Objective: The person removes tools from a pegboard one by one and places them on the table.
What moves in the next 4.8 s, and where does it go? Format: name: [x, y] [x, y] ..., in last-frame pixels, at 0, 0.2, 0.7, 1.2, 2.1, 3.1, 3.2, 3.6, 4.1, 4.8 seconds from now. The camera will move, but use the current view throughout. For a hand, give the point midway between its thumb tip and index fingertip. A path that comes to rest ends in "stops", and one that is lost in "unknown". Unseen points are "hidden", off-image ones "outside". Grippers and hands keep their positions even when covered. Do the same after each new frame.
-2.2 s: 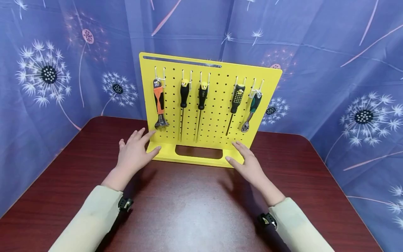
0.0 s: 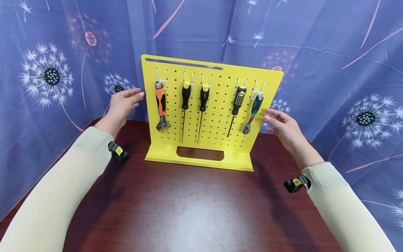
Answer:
green-handled ratchet wrench: [253, 113] [253, 113] [253, 113] [253, 113] [254, 114] [257, 118] [258, 118] [259, 118] [263, 121] [264, 148]
left hand: [145, 90] [147, 87] [151, 84] [150, 84] [151, 86] stops
right hand: [268, 113] [266, 111] [263, 108] [259, 107] [257, 109] [260, 112] [260, 112] [262, 112] [265, 114] [267, 139]

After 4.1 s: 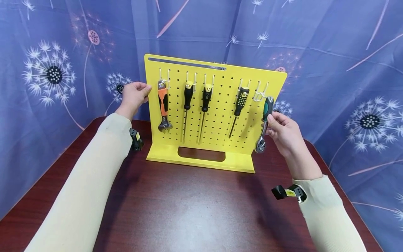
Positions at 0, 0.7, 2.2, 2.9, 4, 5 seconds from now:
green-handled ratchet wrench: [266, 122] [267, 149] [266, 175] stops
right hand: [268, 115] [269, 140] [266, 166] [266, 168] [265, 169] [269, 164]

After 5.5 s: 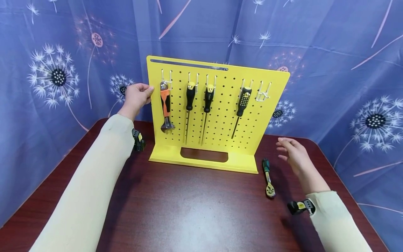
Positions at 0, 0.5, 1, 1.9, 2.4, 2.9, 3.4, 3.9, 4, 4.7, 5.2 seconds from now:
screwdriver with yellow-dotted black handle: [240, 113] [240, 113] [240, 113] [240, 113] [239, 113] [240, 114] [240, 116] [242, 119] stops
right hand: [279, 139] [275, 128] [261, 116] [247, 106] [246, 106] [244, 109] [244, 110] [246, 112] stops

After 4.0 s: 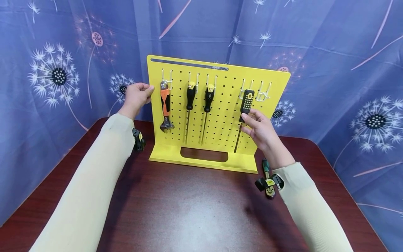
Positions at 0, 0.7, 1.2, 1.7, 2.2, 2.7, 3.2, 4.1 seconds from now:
screwdriver with yellow-dotted black handle: [242, 119] [243, 121] [243, 122] [244, 121] [245, 127] [251, 139] [263, 153] [278, 168]
right hand: [247, 112] [247, 114] [248, 115] [249, 115] [250, 121] [255, 132] [266, 145] [276, 159]

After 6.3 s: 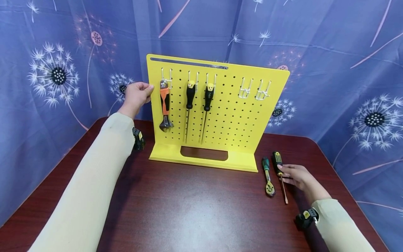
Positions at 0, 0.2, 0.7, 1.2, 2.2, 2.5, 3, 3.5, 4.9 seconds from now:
right hand: [284, 165] [283, 165] [281, 166] [280, 166] [281, 166] [282, 166] [283, 166] [294, 149] [217, 108]

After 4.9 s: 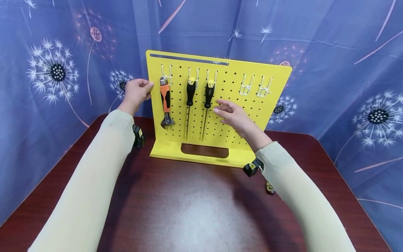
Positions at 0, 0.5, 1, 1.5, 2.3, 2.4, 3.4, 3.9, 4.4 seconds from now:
long screwdriver with black handle and yellow cap: [207, 108] [207, 108] [207, 107] [206, 107] [207, 111] [207, 111] [205, 117] [206, 117] [207, 124]
right hand: [218, 105] [212, 101] [210, 100] [208, 101] [209, 104] [209, 105] [208, 107] [210, 108] [211, 116]

